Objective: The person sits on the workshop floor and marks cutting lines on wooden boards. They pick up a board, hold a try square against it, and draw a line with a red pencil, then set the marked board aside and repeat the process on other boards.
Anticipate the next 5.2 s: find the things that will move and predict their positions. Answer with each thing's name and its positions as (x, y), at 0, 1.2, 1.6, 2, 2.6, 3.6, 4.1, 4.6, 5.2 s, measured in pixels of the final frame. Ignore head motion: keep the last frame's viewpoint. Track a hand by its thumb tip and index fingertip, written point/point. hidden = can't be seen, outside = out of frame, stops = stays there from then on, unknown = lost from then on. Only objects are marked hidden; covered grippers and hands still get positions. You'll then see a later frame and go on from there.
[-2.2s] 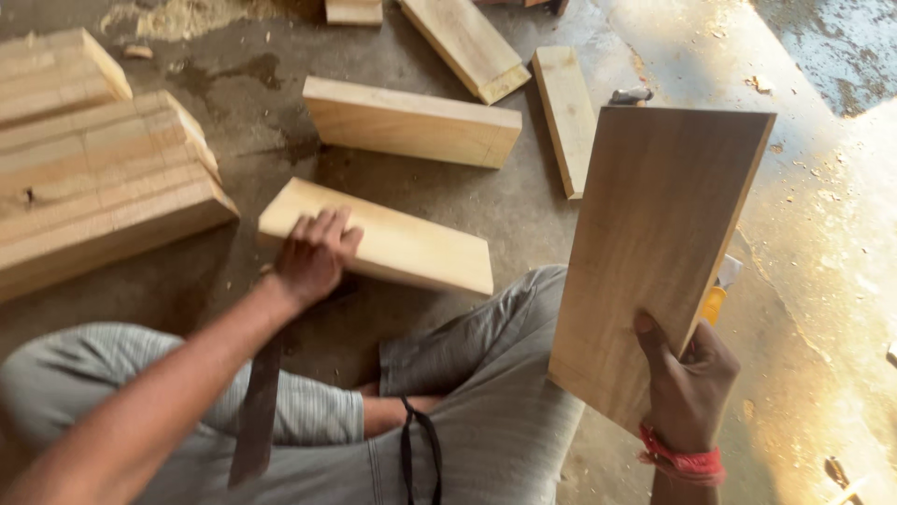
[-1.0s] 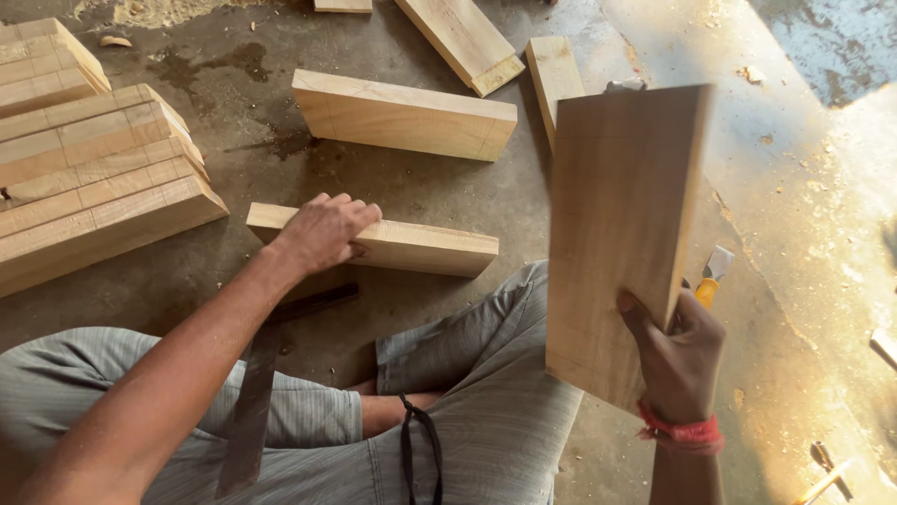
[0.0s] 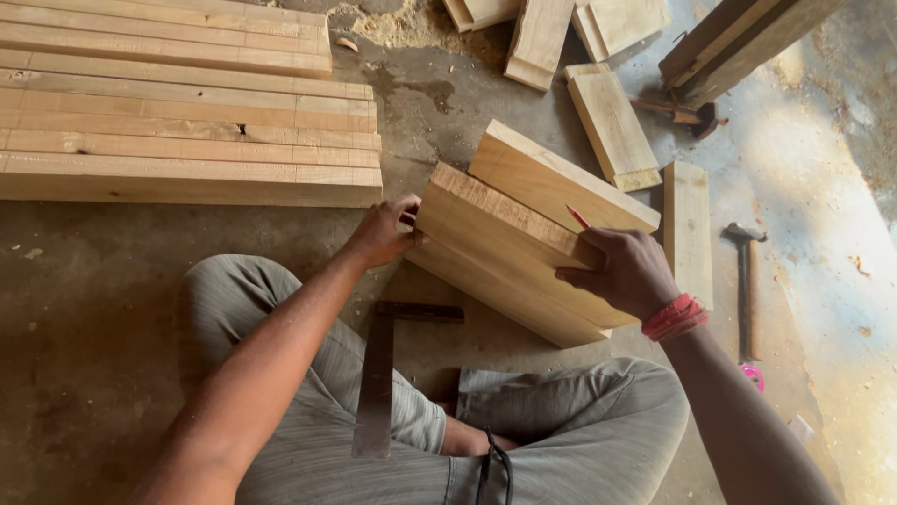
wide wooden board: (512, 245) (521, 241) (541, 243) (522, 231) (518, 236) (537, 245) (542, 241) (503, 238) (485, 234)
narrower yellowish wooden board: (498, 297) (514, 286) (509, 294) (518, 287) (520, 289) (512, 289) (513, 287) (510, 286) (532, 282)
red pencil: (579, 219) (583, 206) (616, 252) (645, 294) (640, 304) (644, 301) (642, 301) (682, 351) (646, 331)
left hand: (430, 239)/(428, 214) (433, 236)/(423, 210) (423, 229)/(422, 211) (413, 232)/(407, 218) (408, 232)/(406, 222) (413, 231)/(415, 220) (411, 232)/(413, 220) (397, 238)/(397, 226) (399, 239)/(399, 227)
right hand: (561, 276)/(602, 263) (558, 262)/(579, 235) (708, 265)/(721, 248) (612, 301)/(621, 283) (601, 312)/(622, 289) (603, 311)/(623, 290) (603, 310)/(622, 289) (690, 345)/(670, 331) (639, 320)/(630, 318)

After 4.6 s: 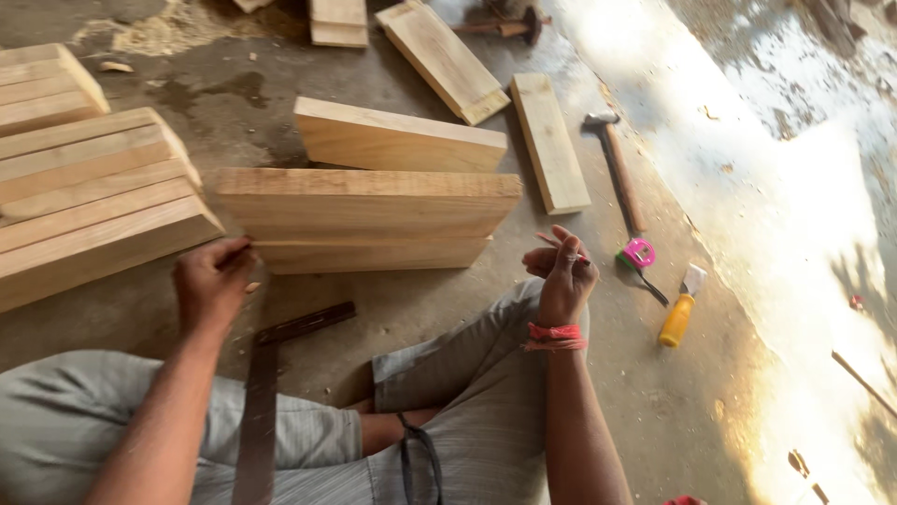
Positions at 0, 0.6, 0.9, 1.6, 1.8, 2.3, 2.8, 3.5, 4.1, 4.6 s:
wide wooden board: (367, 208) (348, 211) (350, 214) (349, 212) (349, 212) (347, 211) (346, 211) (347, 210) (348, 209) (394, 201)
red pencil: (563, 248) (527, 243) (515, 248) (511, 244) (511, 244) (510, 244) (510, 242) (510, 242) (511, 241) (449, 267)
right hand: (566, 240)/(549, 234) (517, 236)/(510, 237) (493, 246)/(491, 240) (490, 243)/(490, 232) (489, 243)/(489, 230) (488, 243)/(489, 229) (489, 243)/(489, 230) (489, 241)/(489, 229) (489, 241)/(489, 229) (425, 263)/(420, 258)

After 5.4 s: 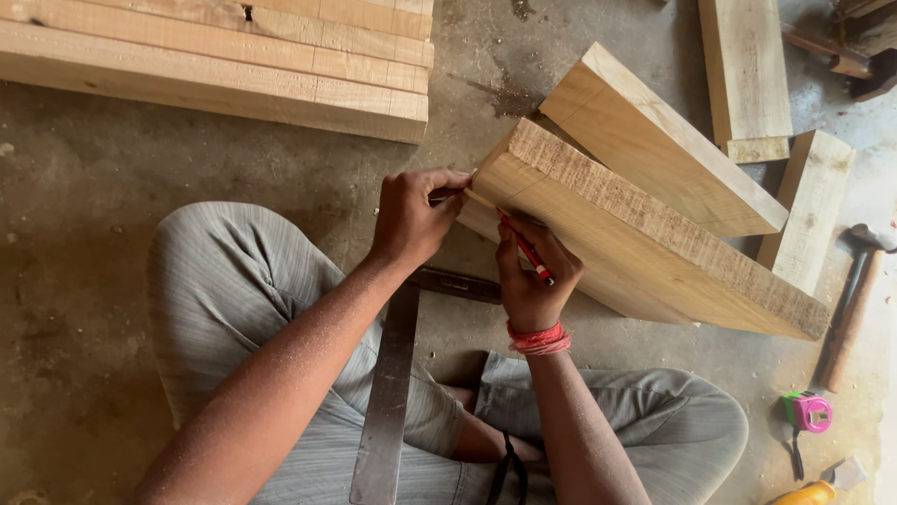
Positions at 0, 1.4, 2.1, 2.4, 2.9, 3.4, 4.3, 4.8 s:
wide wooden board: (638, 238) (640, 235) (626, 230) (605, 226) outside outside stops
narrower yellowish wooden board: (575, 283) (593, 288) (554, 261) (553, 261) (561, 258) stops
pale wavy-grained wooden board: (659, 147) (659, 147) (659, 147) (659, 147) (659, 147) (659, 147) (645, 151) (629, 115)
metal try square: (392, 368) (392, 368) (392, 368) (392, 368) (391, 379) (524, 393) (824, 445) (782, 374)
red pencil: (527, 250) (527, 249) (693, 358) (741, 289) hidden hidden outside (602, 462)
left hand: (463, 195)/(470, 178) (464, 194)/(470, 177) (467, 192)/(469, 178) (468, 195)/(467, 181) (438, 311)/(412, 271) (452, 377)/(502, 306) (632, 162)/(674, 116) (666, 192)/(677, 126)
right hand: (510, 231)/(512, 217) (508, 229)/(511, 219) (686, 283)/(689, 248) (668, 280)/(726, 261) outside outside (739, 502)/(716, 482) (664, 406)/(651, 403)

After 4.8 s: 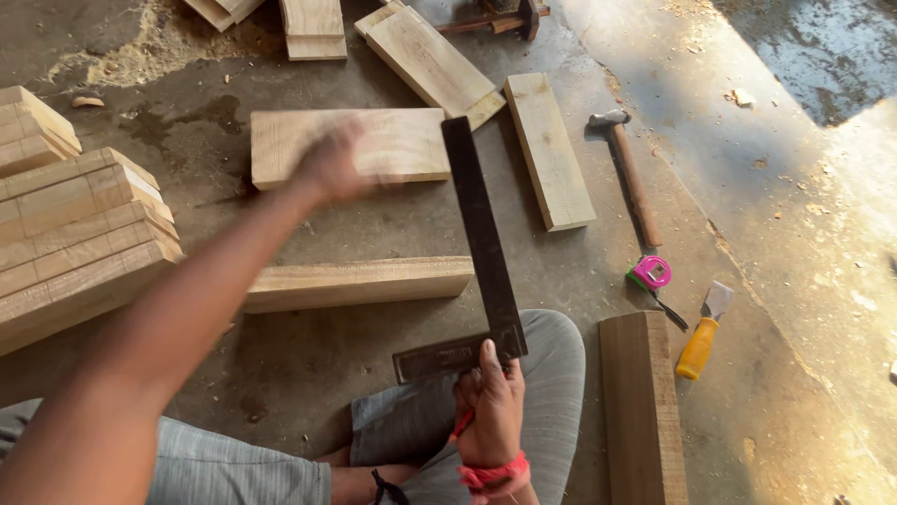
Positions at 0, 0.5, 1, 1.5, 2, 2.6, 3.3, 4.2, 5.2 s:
narrower yellowish wooden board: (353, 283) (295, 303) (289, 299) (288, 301) (287, 299) (288, 302) (287, 303) (292, 299) (327, 286)
metal try square: (488, 267) (363, 250) (374, 233) (373, 232) (369, 233) (368, 235) (369, 236) (368, 239) (142, 271)
red pencil: (461, 425) (388, 401) (379, 387) (380, 387) (420, 385) (424, 270) (443, 301) (483, 357) hidden
left hand: (390, 185)/(372, 135) (354, 312)/(343, 268) (358, 333)/(386, 278) (362, 335)/(387, 277) (362, 334)/(388, 276) (365, 340)/(390, 282) (363, 339)/(389, 282) (366, 315)/(372, 288) (258, 294)/(273, 299)
right hand: (484, 344)/(475, 348) (388, 320)/(393, 312) (388, 310)/(386, 310) (390, 310)/(386, 314) (437, 326)/(411, 332) (440, 280)/(440, 268) (450, 281)/(468, 294) (494, 296)/(479, 316) (286, 344)/(247, 292)

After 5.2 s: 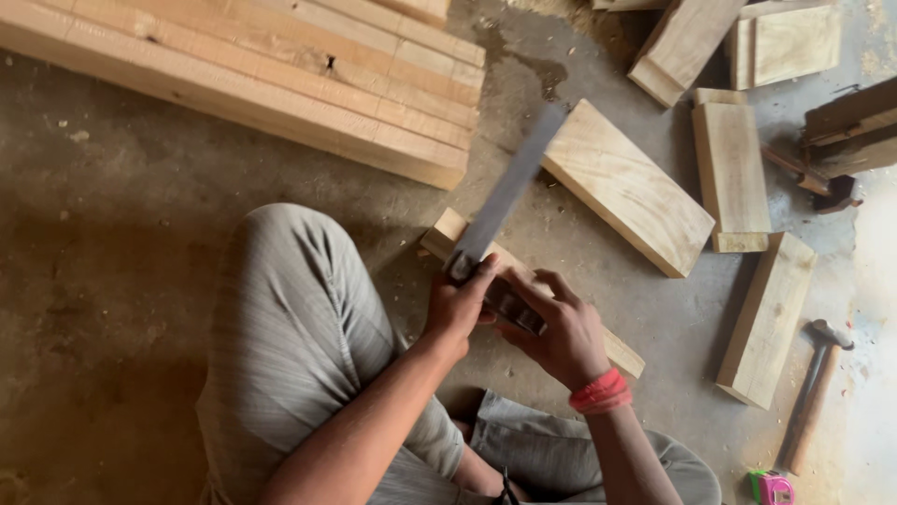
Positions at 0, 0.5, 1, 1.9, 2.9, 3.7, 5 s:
narrower yellowish wooden board: (533, 292) (533, 292) (533, 292) (533, 292) (533, 292) (533, 292) (492, 285)
metal try square: (498, 208) (500, 209) (500, 210) (501, 209) (500, 209) (485, 234) (732, 344)
red pencil: hidden hidden hidden hidden (557, 255) (467, 218) hidden
left hand: (494, 261)/(491, 268) (502, 260)/(499, 273) (504, 260)/(497, 282) (504, 263)/(495, 283) (503, 261)/(500, 275) (502, 260)/(499, 275) (537, 273)/(489, 260)
right hand: (501, 327)/(510, 265) (512, 323)/(518, 280) (512, 325)/(527, 287) (513, 324)/(525, 291) (572, 225)/(552, 245) (470, 183)/(478, 205) (689, 398)/(728, 391)

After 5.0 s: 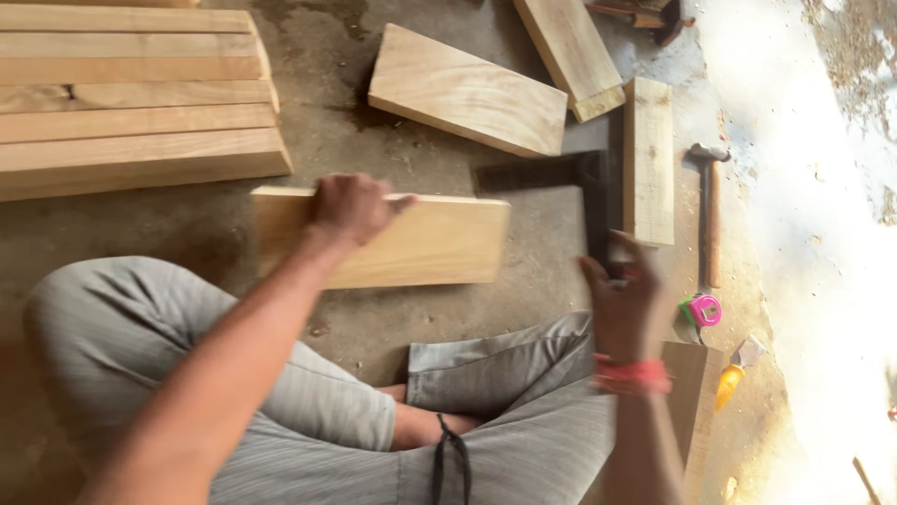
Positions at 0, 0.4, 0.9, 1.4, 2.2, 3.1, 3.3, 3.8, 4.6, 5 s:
narrower yellowish wooden board: (381, 240) (371, 235) (335, 210) stops
metal try square: (594, 196) (436, 250) (438, 242) (441, 222) (433, 240) (443, 204) (445, 207) (449, 218) stops
red pencil: hidden hidden (486, 273) (483, 265) (477, 253) (503, 193) (506, 192) (507, 198) stops
left hand: (416, 210)/(371, 218) (419, 195)/(400, 162) (433, 203)/(416, 173) (436, 203)/(424, 170) (422, 199)/(404, 170) (448, 162)/(416, 151) (456, 167)/(423, 152) (460, 177)/(434, 161) (463, 176)/(442, 163) (462, 174)/(444, 164)
right hand: (577, 262)/(607, 240) (436, 258)/(452, 241) (473, 265)/(475, 257) (504, 264)/(490, 259) (458, 243)/(460, 230) (472, 193)/(463, 200) (473, 192)/(466, 203) (477, 200)/(470, 207) stops

